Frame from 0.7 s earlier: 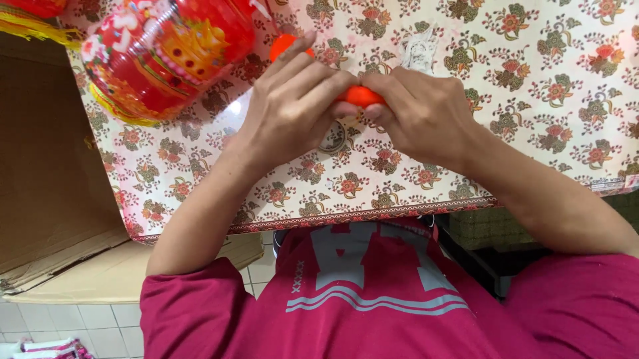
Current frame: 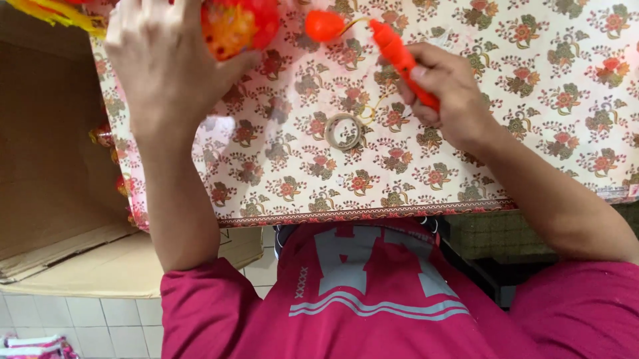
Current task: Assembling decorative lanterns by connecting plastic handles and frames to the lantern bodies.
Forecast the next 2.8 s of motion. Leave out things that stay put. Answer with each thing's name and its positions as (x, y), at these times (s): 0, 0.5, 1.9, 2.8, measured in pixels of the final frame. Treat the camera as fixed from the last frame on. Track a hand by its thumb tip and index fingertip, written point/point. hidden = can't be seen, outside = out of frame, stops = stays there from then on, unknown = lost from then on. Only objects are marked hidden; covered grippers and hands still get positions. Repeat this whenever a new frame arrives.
red decorated lantern with yellow tassel: (222, 27) (295, 69) (282, 33) (193, 45)
orange plastic lantern handle with bulb: (402, 61) (432, 46) (436, 40) (379, 99)
left hand: (262, 52)/(194, 0) (263, 28)/outside (319, 70)/outside (353, 127)/(358, 30)
right hand: (417, 70)/(387, 66) (442, 51)/(406, 45) (443, 40)/(426, 72) (388, 98)/(383, 114)

